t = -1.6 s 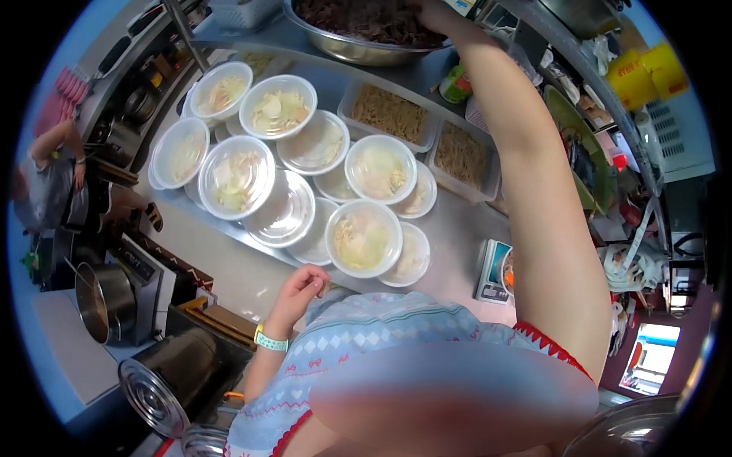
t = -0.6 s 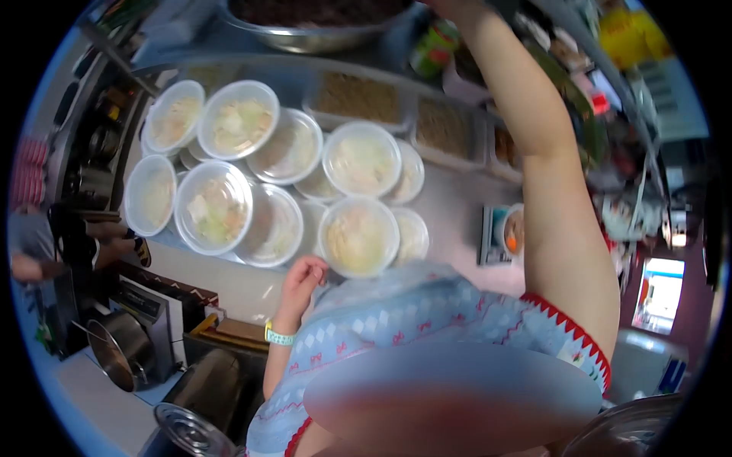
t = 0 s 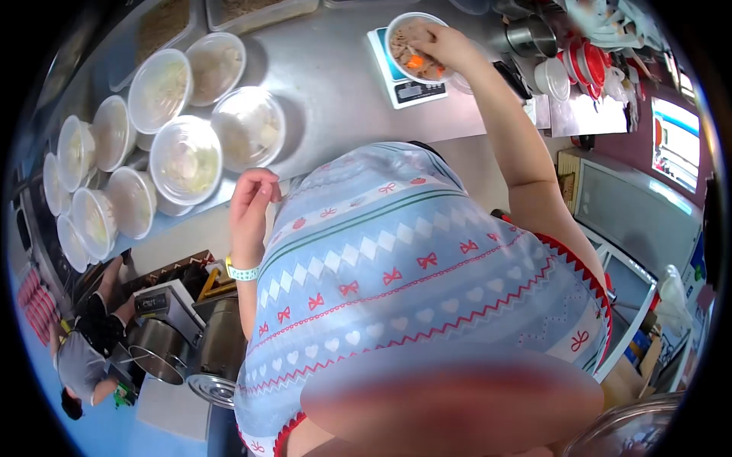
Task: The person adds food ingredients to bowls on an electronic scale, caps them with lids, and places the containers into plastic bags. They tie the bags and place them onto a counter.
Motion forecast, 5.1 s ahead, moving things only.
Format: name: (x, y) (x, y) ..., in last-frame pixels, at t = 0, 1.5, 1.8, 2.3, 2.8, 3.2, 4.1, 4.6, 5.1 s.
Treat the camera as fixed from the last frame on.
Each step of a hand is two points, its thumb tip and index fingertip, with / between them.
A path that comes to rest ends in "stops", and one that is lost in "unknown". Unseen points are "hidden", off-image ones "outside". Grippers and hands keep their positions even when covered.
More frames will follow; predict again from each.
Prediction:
small bunch of meat slices: hidden hidden hidden hidden (474, 37) (393, 96) (328, 132) (325, 128) (316, 134)
left hand: (275, 184)/(280, 179) (420, 62)/(421, 41) (420, 69)/(423, 52) (415, 75)/(416, 63) (412, 82)/(413, 76) (375, 80)/(382, 83) (311, 120)/(314, 119) (305, 116)/(310, 114) (297, 121)/(301, 120)
right hand: (430, 37)/(435, 28) (434, 48)/(436, 41) (462, 55)/(458, 48) (456, 56)/(460, 52) (473, 49)/(470, 41) (482, 47)/(480, 42) (468, 52)/(473, 49) (475, 51)/(479, 48) (475, 55)/(474, 50)

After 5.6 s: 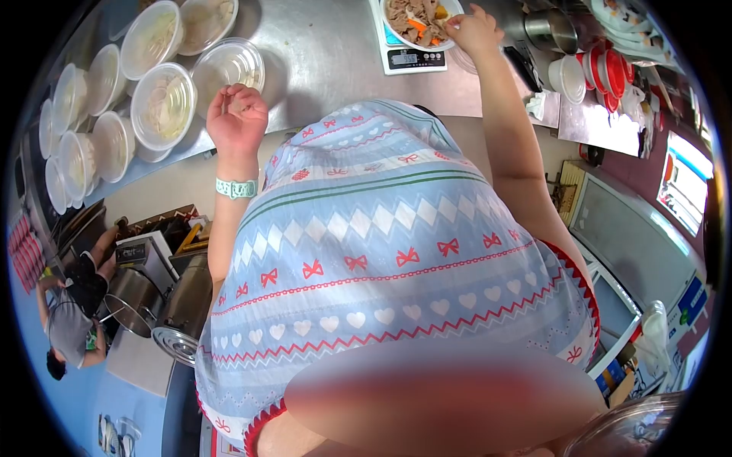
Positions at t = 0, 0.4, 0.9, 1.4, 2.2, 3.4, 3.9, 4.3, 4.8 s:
small bunch of meat slices: (240, 106) (236, 107) (232, 109) (231, 113) (243, 102) (240, 112) (233, 116) (233, 116) (176, 128)
left hand: (223, 94)/(225, 92) (219, 96)/(220, 95) (215, 101)/(217, 99) (213, 102)/(215, 101) (227, 91)/(231, 88) (227, 90)/(227, 90) (220, 95)/(220, 96) (219, 97)/(220, 97) (154, 101)/(157, 97)
right hand: (445, 29)/(450, 23) (419, 22)/(423, 1) (410, 31)/(419, 2) (402, 24)/(399, 12) (351, 24)/(349, 20) (416, 24)/(416, 12) (405, 14)/(411, 9) (421, 10)/(416, 5) (467, 34)/(462, 25)

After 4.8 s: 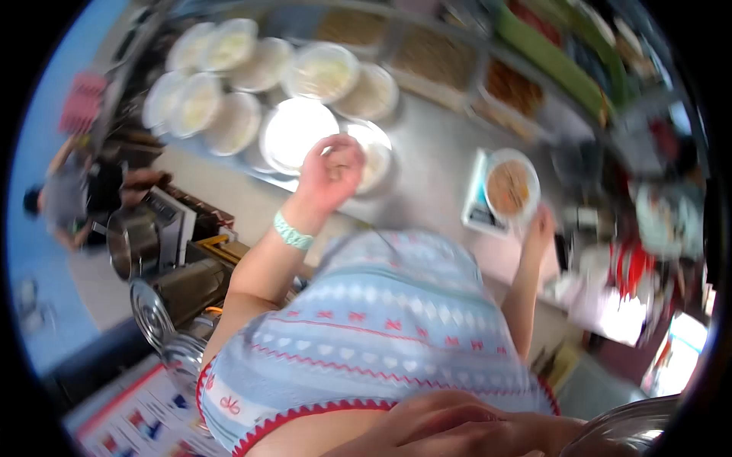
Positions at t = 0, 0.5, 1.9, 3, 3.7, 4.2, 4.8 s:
white bowl of meat and carrots: (510, 186) (510, 186) (341, 338) (324, 347) (328, 337) stops
left hand: (333, 134)/(341, 135) outside (350, 352)/(349, 349) (337, 341)/(337, 340) (337, 344)/(337, 340) (336, 341)/(336, 339) (343, 339)/(343, 337)
right hand: (538, 211)/(537, 203) (521, 233)/(521, 224) (345, 322)/(335, 316) (314, 344)/(320, 346) (315, 340)/(320, 340) (317, 338)/(322, 339) (336, 324)/(338, 323)

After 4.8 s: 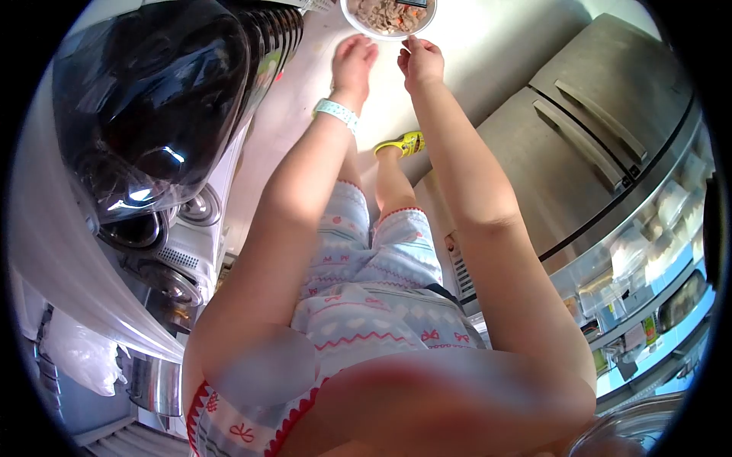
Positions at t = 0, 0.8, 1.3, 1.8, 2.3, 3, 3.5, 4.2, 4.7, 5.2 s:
white bowl of meat and carrots: (389, 9) (376, 9) (377, 11) (385, 13) (382, 14) (380, 13) (378, 12) (383, 14) (385, 15) (431, 70)
left hand: (361, 39)/(361, 36) (356, 32)/(354, 30) (336, 18)/(336, 16) (352, 27)/(350, 25) (354, 28)/(352, 27) (359, 34)/(358, 32) (346, 28)/(346, 25) (335, 12)/(336, 7) (336, 9)/(336, 4) (381, 67)/(381, 59)
right hand: (409, 36)/(410, 39) (417, 22)/(418, 23) (374, 40)/(375, 42) (408, 34)/(409, 36) (401, 38)/(401, 40) (442, 31)/(431, 30) outside/(417, 8) (431, 2)/(426, 3) (423, 7)/(423, 4) (467, 96)/(465, 90)

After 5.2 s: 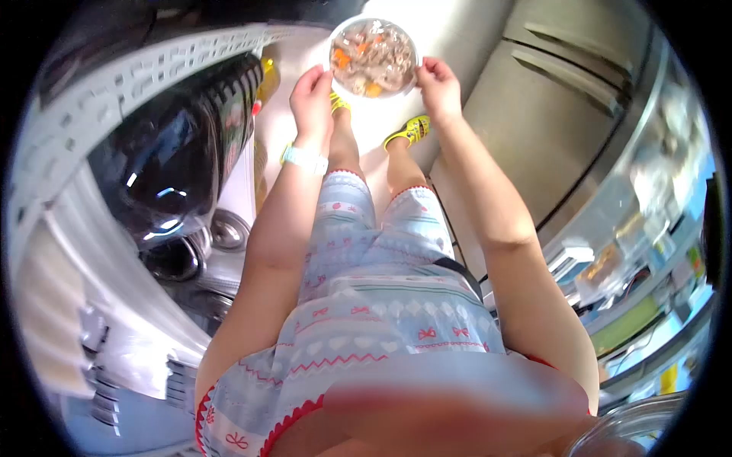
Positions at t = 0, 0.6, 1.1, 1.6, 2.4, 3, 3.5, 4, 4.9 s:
white bowl of meat and carrots: (373, 58) (584, 224) (593, 242) (591, 246) (591, 246) (591, 246) (591, 246) (591, 246) (598, 237)
clear round plastic lid: hidden (517, 277) (517, 277) (515, 281) (581, 216) (548, 259) (520, 269) (546, 229) (577, 207)
left hand: (327, 73)/(326, 66) (586, 209)/(586, 196) (604, 227)/(603, 216) (607, 223)/(603, 216) (631, 231)/(627, 229) (621, 226)/(616, 220) (606, 226)/(602, 221) (627, 212)/(624, 206) (617, 224)/(617, 214)
right hand: (417, 68)/(416, 63) (576, 247)/(575, 240) (584, 262)/(582, 254) (522, 294)/(528, 295) (602, 267)/(596, 260) (580, 289)/(579, 283) (547, 297)/(545, 290) (587, 269)/(585, 262) (590, 258)/(585, 252)

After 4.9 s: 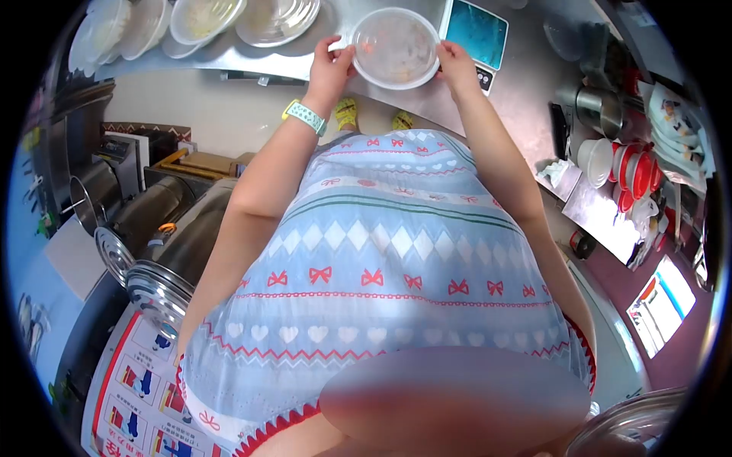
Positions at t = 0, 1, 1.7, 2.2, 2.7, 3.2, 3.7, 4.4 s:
white bowl of meat and carrots: (395, 51) (395, 53) (396, 55) (402, 56) (402, 55) (408, 50) (415, 41) (531, 95)
clear round plastic lid: (395, 47) (401, 48) (404, 51) (410, 53) (410, 54) (416, 49) (424, 42) (533, 93)
left hand: (354, 51)/(347, 43) (392, 8)/(396, 13) (372, 19)/(372, 24) (362, 39)/(360, 44) (359, 42)/(355, 36) (398, 97)/(402, 34) (404, 77)/(392, 27) (530, 150)/(524, 155)
right hand: (433, 46)/(433, 46) (415, 15)/(412, 15) (397, 16)/(395, 14) (436, 38)/(435, 37) (442, 69)/(452, 58) (418, 51)/(441, 29) (444, 83)/(463, 57) (679, 184)/(681, 180)

